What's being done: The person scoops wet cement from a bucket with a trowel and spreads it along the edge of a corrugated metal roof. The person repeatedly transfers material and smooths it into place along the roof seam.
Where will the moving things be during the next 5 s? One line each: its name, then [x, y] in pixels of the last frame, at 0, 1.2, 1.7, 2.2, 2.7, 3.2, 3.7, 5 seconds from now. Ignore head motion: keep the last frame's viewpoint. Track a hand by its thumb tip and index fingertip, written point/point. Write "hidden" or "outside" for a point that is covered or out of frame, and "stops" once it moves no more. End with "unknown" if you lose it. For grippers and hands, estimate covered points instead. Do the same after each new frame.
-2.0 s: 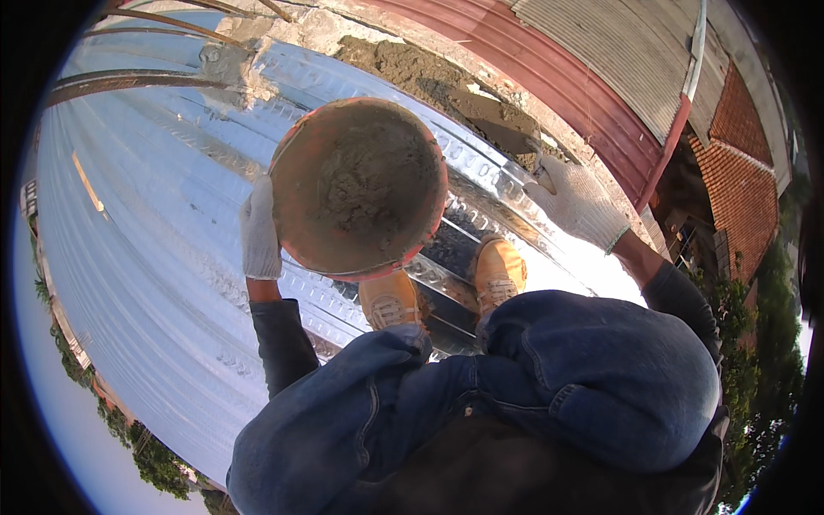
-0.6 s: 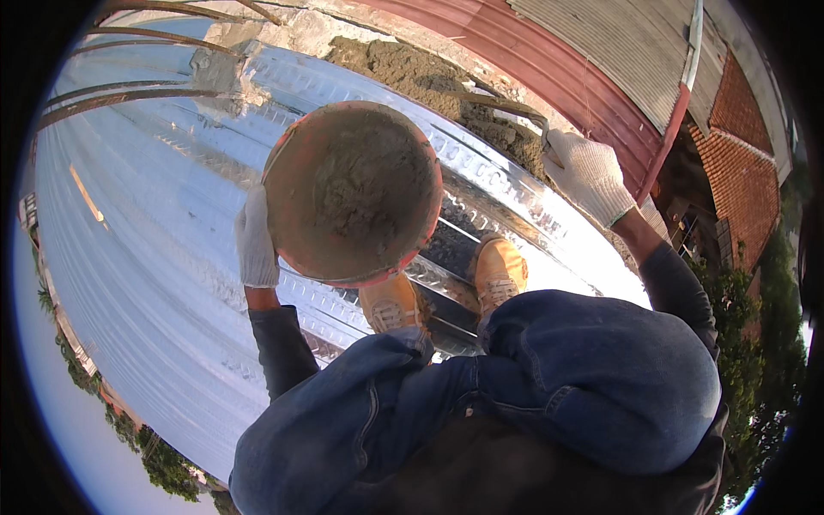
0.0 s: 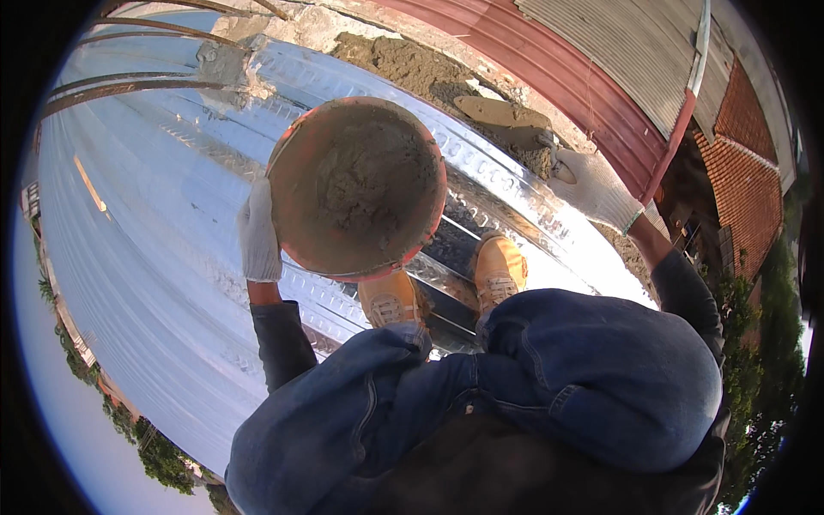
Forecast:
orange cement bucket: [357, 188] [421, 202] [428, 203] [417, 200] [368, 195] [373, 194] [372, 192] [326, 236]
metal trowel: [505, 115] [447, 193] [431, 224] [425, 226] [440, 190] [509, 114] [495, 144] [521, 173]
left hand: [256, 181]/[277, 176] [368, 174]/[373, 188] [381, 181]/[380, 193] [363, 173]/[367, 186] [274, 178]/[291, 180] [270, 185]/[290, 187] [271, 184]/[290, 195] [241, 213]/[255, 215]
right hand: [556, 182]/[564, 179] [522, 239]/[517, 223] [486, 241]/[505, 240] [477, 260]/[492, 246] [509, 249]/[518, 250] [543, 172]/[553, 169] [535, 208]/[546, 201] [565, 230]/[570, 224]

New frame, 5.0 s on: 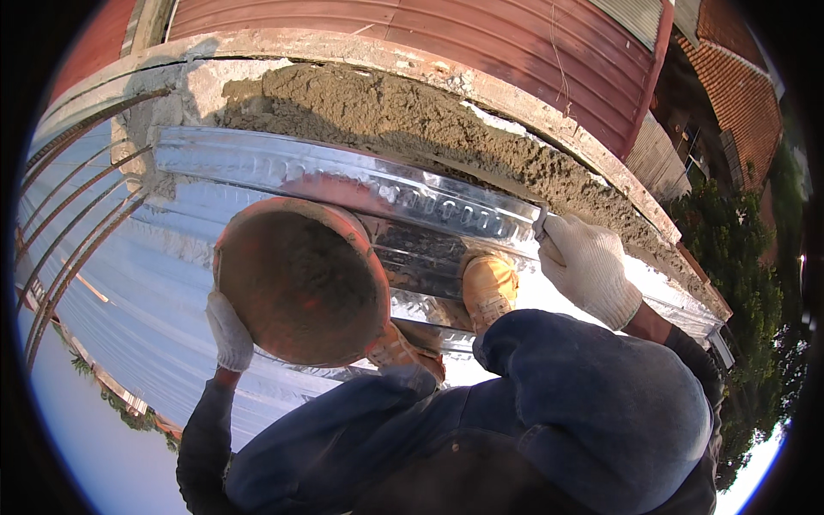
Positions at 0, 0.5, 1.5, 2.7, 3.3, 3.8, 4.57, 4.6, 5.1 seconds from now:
orange cement bucket: [303, 281] [308, 261] [352, 290] [333, 265] [323, 274] [326, 239] [315, 252] stops
metal trowel: [487, 179] [500, 182] [465, 91] [362, 291] [499, 134] [509, 128] [477, 155] [474, 157] [508, 133]
left hand: [217, 296]/[231, 283] [216, 288]/[239, 273] [260, 304]/[280, 303] [231, 283]/[245, 269] [238, 287]/[258, 282] [238, 260]/[253, 253] [230, 274]/[247, 259] stops
right hand: [547, 244]/[553, 234] [552, 243]/[557, 231] [528, 196]/[542, 184] [455, 332]/[471, 323] [543, 210]/[555, 197] [552, 211]/[560, 195] [541, 229]/[550, 214] [540, 231]/[550, 216] [558, 214]/[569, 199]

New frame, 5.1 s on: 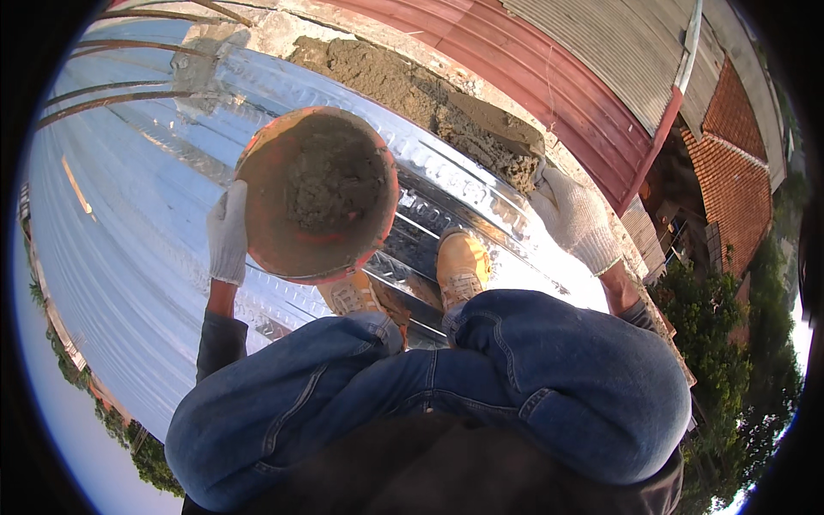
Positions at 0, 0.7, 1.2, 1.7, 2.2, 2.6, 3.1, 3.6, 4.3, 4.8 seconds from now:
orange cement bucket: [317, 194] [316, 195] [316, 195] [316, 193] [312, 193] [307, 195] [308, 195] [311, 193] [330, 198] [342, 195]
metal trowel: [500, 126] [483, 116] [474, 143] [520, 142] [533, 151] [503, 181] [531, 203] [543, 191] [494, 152] [493, 161]
left hand: [236, 182]/[251, 185] [236, 184]/[251, 188] [237, 184]/[252, 187] [236, 185]/[251, 187] [235, 187]/[247, 184] [232, 188]/[245, 186] [233, 187]/[245, 187] [233, 187]/[247, 186] [244, 190]/[260, 192] [251, 192]/[269, 193]
right hand: [533, 195]/[543, 190] [515, 177]/[528, 171] [514, 193]/[531, 189] [544, 205]/[554, 201] [555, 216]/[561, 211] [544, 246]/[552, 240] [560, 266]/[566, 257] [570, 254]/[579, 251] [531, 212]/[538, 204] [532, 230]/[542, 217]

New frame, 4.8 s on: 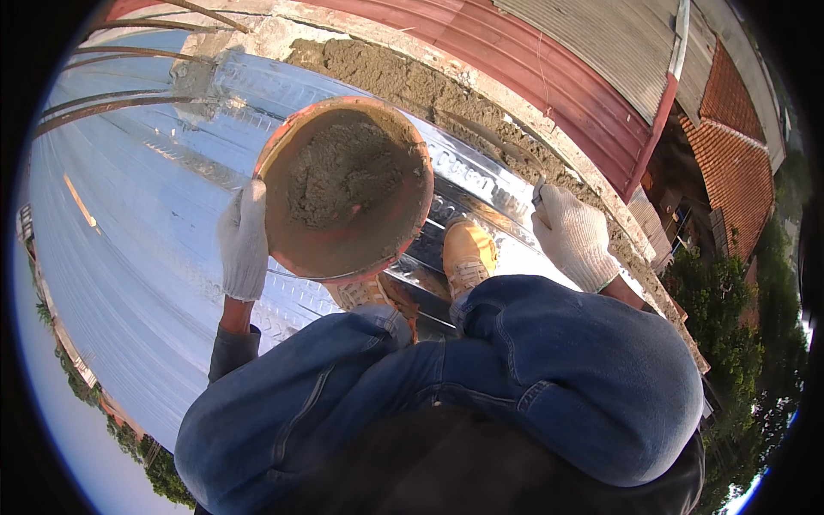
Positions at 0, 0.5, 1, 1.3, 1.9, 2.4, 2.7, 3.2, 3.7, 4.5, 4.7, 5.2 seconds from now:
orange cement bucket: [344, 188] [369, 207] [362, 188] [335, 185] [322, 191] stops
metal trowel: [492, 147] [404, 150] [371, 219] [344, 219] [425, 76] [407, 78] [376, 100] [417, 92] [433, 98] [476, 104] [483, 100] [463, 121]
left hand: [253, 188]/[272, 190] [348, 178]/[349, 158] [305, 183]/[299, 151] [249, 150]/[263, 154] [226, 176]/[250, 179] [225, 176]/[250, 179] [224, 177]/[250, 182] [231, 186]/[257, 198] [227, 187]/[255, 191] [228, 186]/[255, 188] [226, 186]/[253, 186] [226, 185]/[251, 183]
right hand: [536, 213]/[545, 199] [469, 190]/[484, 174] [417, 254]/[433, 237] [413, 260]/[434, 254] [460, 145]/[470, 130] [453, 148]/[466, 137] [430, 151]/[440, 141] [475, 148]/[480, 131] [472, 166]/[489, 154] [503, 174]/[518, 175] [509, 169]/[526, 167] [493, 177]/[508, 176]

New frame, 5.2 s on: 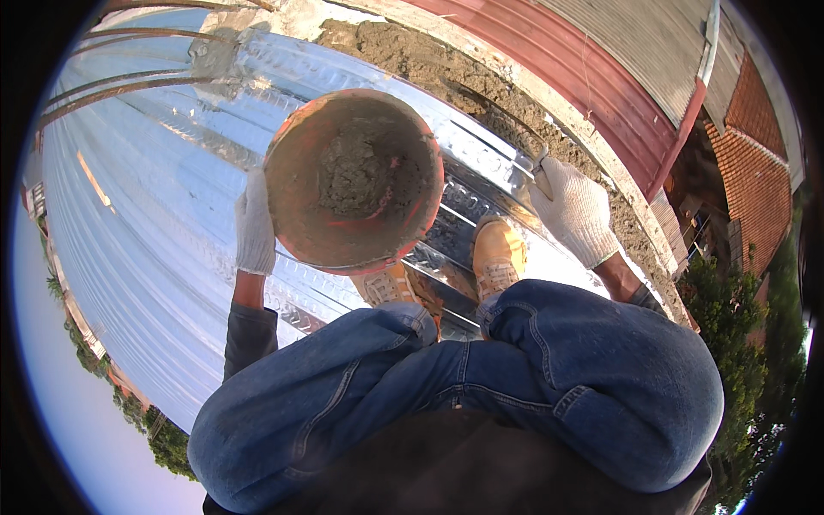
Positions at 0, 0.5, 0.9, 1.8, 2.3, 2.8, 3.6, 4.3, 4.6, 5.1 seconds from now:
orange cement bucket: [354, 182] [357, 180] [356, 179] [388, 197] [344, 175] [345, 173] [342, 160] [348, 156] [348, 161] [358, 174]
metal trowel: [505, 118] [492, 128] [520, 147] [406, 177] [352, 217] [439, 26] [368, 98] [361, 118] [375, 141] [378, 134]
left hand: [251, 171]/[278, 168] [254, 170]/[282, 170] [254, 171]/[280, 171] [353, 201]/[339, 151] [257, 139]/[275, 143] [247, 172]/[273, 176] [259, 122]/[278, 122] [283, 110]/[289, 101] [285, 122]/[290, 103] [323, 159]/[324, 105]
right hand: [531, 180]/[546, 180] [531, 192]/[540, 184] [561, 214]/[572, 209] [456, 197]/[475, 187] [411, 257]/[433, 250] [475, 126]/[488, 113] [445, 149]/[447, 125] [424, 173]/[427, 152] [424, 199]/[433, 186] [431, 184]/[450, 172]

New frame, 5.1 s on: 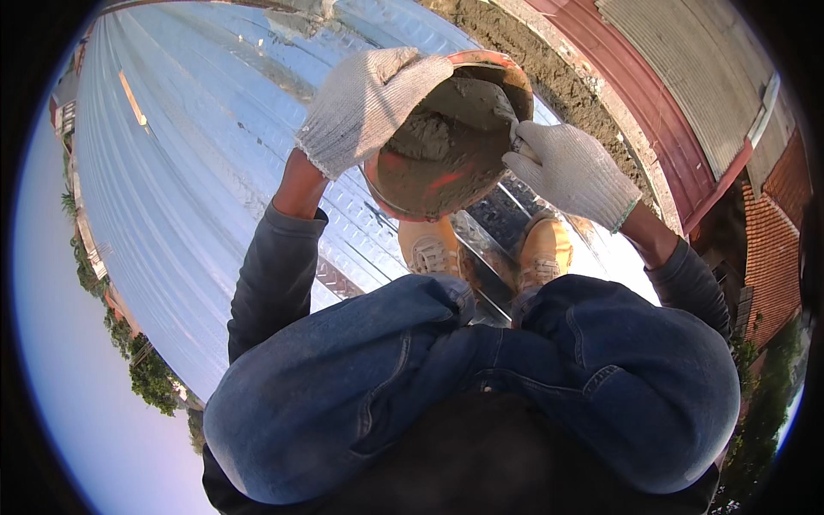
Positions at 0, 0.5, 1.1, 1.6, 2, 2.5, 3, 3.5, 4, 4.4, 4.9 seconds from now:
orange cement bucket: [447, 135] [447, 131] [452, 126] [343, 115] [336, 123] [347, 120] [356, 116] [363, 114] [420, 123] [436, 130] [397, 116]
metal trowel: [469, 103] [439, 150] [445, 163] outside outside [466, 22] [491, 21] [508, 60] [452, 83] [457, 128] [405, 153]
left hand: [412, 110]/[430, 58] [405, 96]/[421, 55] [392, 85]/[392, 59] [240, 110]/[262, 110] [234, 131]/[253, 127] [246, 121]/[264, 119] [256, 107]/[276, 106] [261, 107]/[282, 104] [367, 84]/[365, 96] [382, 90]/[382, 90] [309, 78]/[326, 89]
right hand: [512, 165]/[529, 160] [501, 193]/[508, 191] [489, 212]/[495, 207] [556, 77]/[564, 62] [497, 56]/[506, 44] [508, 95]/[515, 80] [524, 98]/[533, 82] [534, 129]/[542, 120] [528, 142]/[542, 125] [506, 167]/[522, 156] [476, 202]/[491, 217]

